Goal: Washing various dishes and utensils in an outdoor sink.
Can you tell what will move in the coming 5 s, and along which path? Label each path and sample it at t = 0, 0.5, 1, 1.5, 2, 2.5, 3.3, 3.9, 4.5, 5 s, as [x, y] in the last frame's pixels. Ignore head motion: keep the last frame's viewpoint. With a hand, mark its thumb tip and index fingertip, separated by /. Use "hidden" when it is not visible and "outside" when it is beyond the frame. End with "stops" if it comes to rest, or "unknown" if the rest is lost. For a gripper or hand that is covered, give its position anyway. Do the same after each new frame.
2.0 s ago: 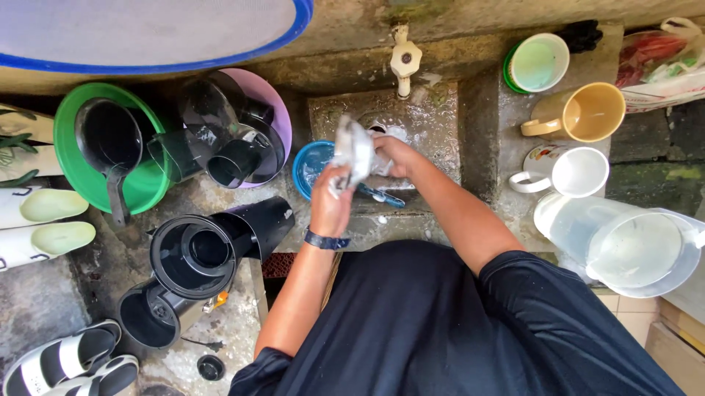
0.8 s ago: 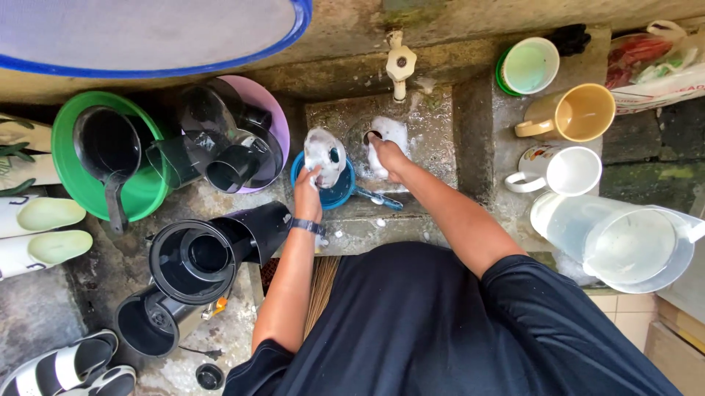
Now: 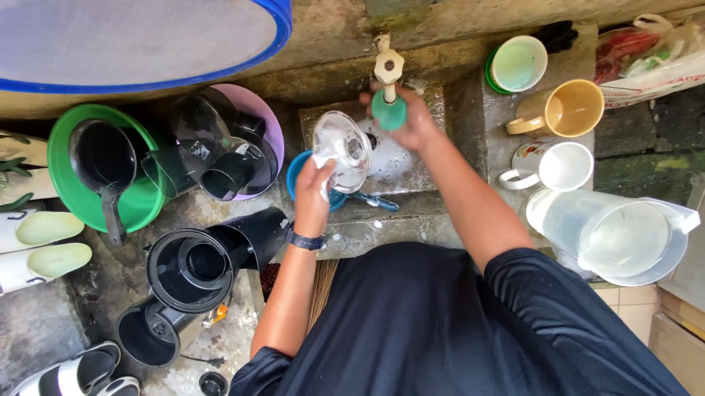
steel juicer filter basket: [342, 151] [329, 147] [331, 148] [345, 135] [348, 137] [334, 134] [347, 145] [401, 138] [401, 152] [402, 159]
round green sponge: [388, 110] [388, 112] [439, 91] [505, 63] [516, 50] [427, 99] [395, 110] [436, 123] [431, 130] [436, 139]
left hand: [329, 165]/[334, 150] [319, 160]/[323, 148] [324, 159]/[327, 146] [338, 149]/[342, 142] [337, 152]/[340, 145] [324, 150]/[327, 142] [336, 153]/[333, 153] [381, 143]/[369, 120] [383, 151]/[374, 137] [389, 153]/[390, 145]
right hand: [397, 90]/[376, 92] [386, 88]/[380, 101] [381, 91]/[384, 111] [502, 68]/[524, 52] [503, 63]/[516, 64] [443, 78]/[445, 75] [390, 95]/[383, 105] [434, 125]/[424, 117] [432, 143]/[423, 149] [444, 156]/[432, 150]

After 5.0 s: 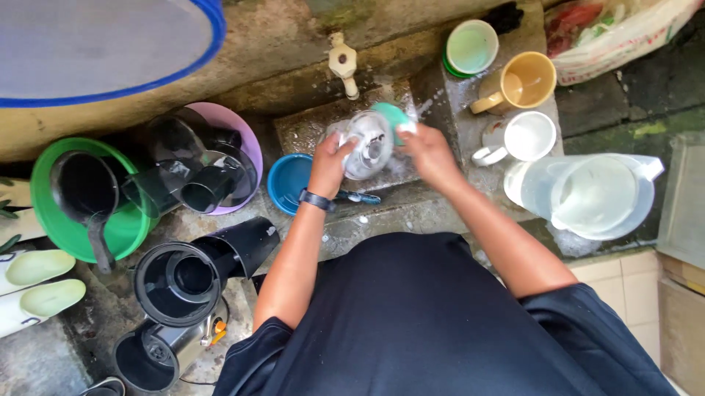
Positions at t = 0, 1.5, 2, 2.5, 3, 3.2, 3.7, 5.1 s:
steel juicer filter basket: [366, 144] [356, 143] [352, 150] [339, 150] [348, 150] [339, 147] [350, 146] [352, 146]
round green sponge: [392, 119] [369, 114] [356, 120] [343, 132] [355, 120] [343, 143] [365, 120] [367, 116]
left hand: [353, 140]/[352, 133] [361, 177]/[357, 146] [362, 179]/[360, 146] [357, 175]/[354, 142] [360, 180]/[358, 145] [356, 178]/[357, 144] [363, 175]/[360, 146] [362, 167]/[355, 137]
right hand: [401, 132]/[391, 130] [387, 133]/[372, 111] [380, 135]/[365, 121] [371, 148]/[345, 135] [380, 126]/[359, 120] [362, 155]/[340, 153] [381, 136]/[371, 119] [388, 127]/[378, 120]

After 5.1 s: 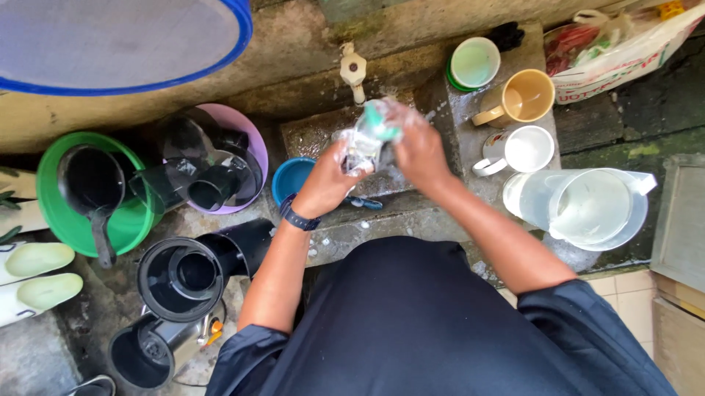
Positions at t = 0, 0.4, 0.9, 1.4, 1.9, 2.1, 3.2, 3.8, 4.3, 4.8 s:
right hand: [398, 132]/[388, 124] [391, 144]/[375, 141] [394, 134]/[379, 117] [379, 149]/[381, 137] [383, 127]/[379, 119] [380, 128]/[373, 118] [392, 141]/[387, 120] [394, 136]/[384, 117] [393, 132]/[386, 108] [394, 135]/[385, 118]

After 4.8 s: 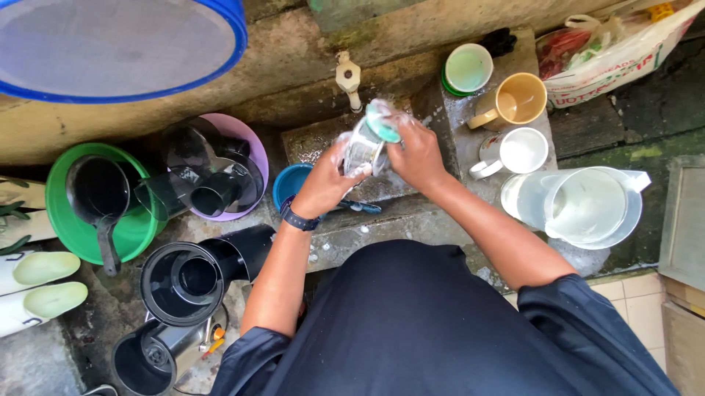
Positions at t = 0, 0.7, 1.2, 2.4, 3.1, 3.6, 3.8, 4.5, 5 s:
steel juicer filter basket: [365, 146] [363, 142] [361, 146] [353, 150] [361, 156] [378, 151] [370, 154] [353, 164] [340, 156]
round green sponge: [382, 123] [379, 114] [370, 124] [419, 120] [459, 67] [446, 65] stops
left hand: [370, 172]/[366, 139] [372, 172]/[365, 134] [372, 169]/[368, 138] [355, 186]/[355, 174] [359, 188]/[360, 178] [327, 187]/[327, 178] [301, 174]/[299, 177] [305, 183]/[299, 189] [306, 170]/[307, 180]
right hand: [393, 137]/[384, 120] [394, 135]/[380, 114] [389, 136]/[374, 127] [425, 131]/[422, 121] [460, 85]/[470, 58] [393, 154]/[389, 137] [383, 154]/[380, 141] [351, 156]/[348, 149] [345, 184]/[335, 143]

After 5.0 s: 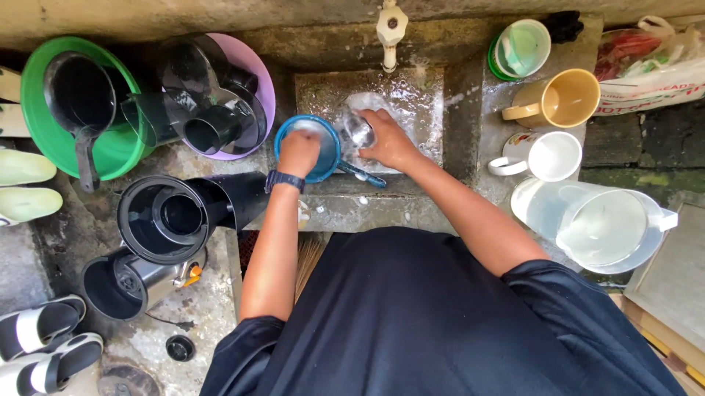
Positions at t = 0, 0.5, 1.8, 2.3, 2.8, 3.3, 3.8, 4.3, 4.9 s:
steel juicer filter basket: [359, 128] [362, 135] [370, 116] [365, 114] [371, 133] [366, 129] [370, 129] [365, 131] [371, 133]
left hand: [318, 134]/[316, 145] [338, 134]/[352, 140] [320, 145]/[315, 144] [347, 127]/[360, 136] [323, 139]/[319, 145] [314, 142]/[316, 147] [328, 133]/[339, 141] [317, 139]/[309, 144] [318, 135]/[321, 140]
right hand: [359, 159]/[357, 112] [371, 130]/[366, 123] [380, 130]/[377, 94] [373, 121]/[383, 98] [386, 127]/[381, 128] [382, 134]/[374, 128] [380, 140]/[379, 143] [380, 130]/[376, 131] [383, 120]/[379, 121]

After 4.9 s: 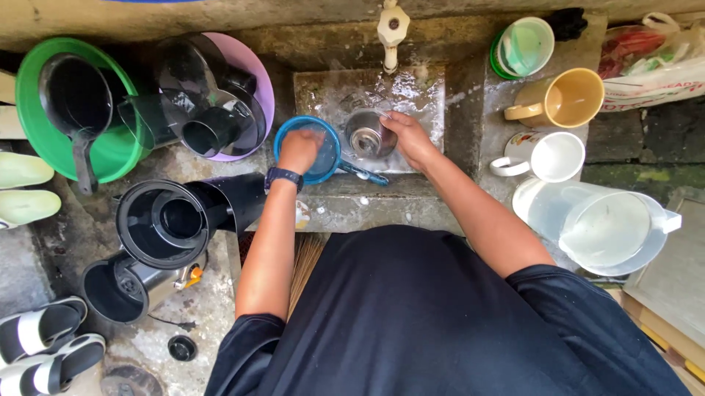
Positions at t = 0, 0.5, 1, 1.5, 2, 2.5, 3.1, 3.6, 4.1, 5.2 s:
steel juicer filter basket: [371, 133] [376, 122] [376, 122] [384, 131] [383, 123] [374, 117] [395, 93] [382, 148] [409, 156] [418, 198]
left hand: [317, 135]/[320, 139] [319, 130]/[330, 136] [318, 141]/[322, 149] [322, 130]/[331, 141] [314, 144]/[313, 146] [340, 130]/[352, 140] [306, 126]/[307, 119] [349, 132]/[365, 128] [388, 163]/[385, 134] [398, 193]/[401, 161]
right hand: [383, 120]/[379, 122] [395, 112]/[390, 109] [395, 95]/[384, 98] [408, 108]/[398, 106] [392, 124]/[387, 118] [388, 155]/[375, 145] [418, 95]/[413, 94] [417, 154]/[410, 143] [453, 163]/[454, 130] [432, 167]/[425, 143]

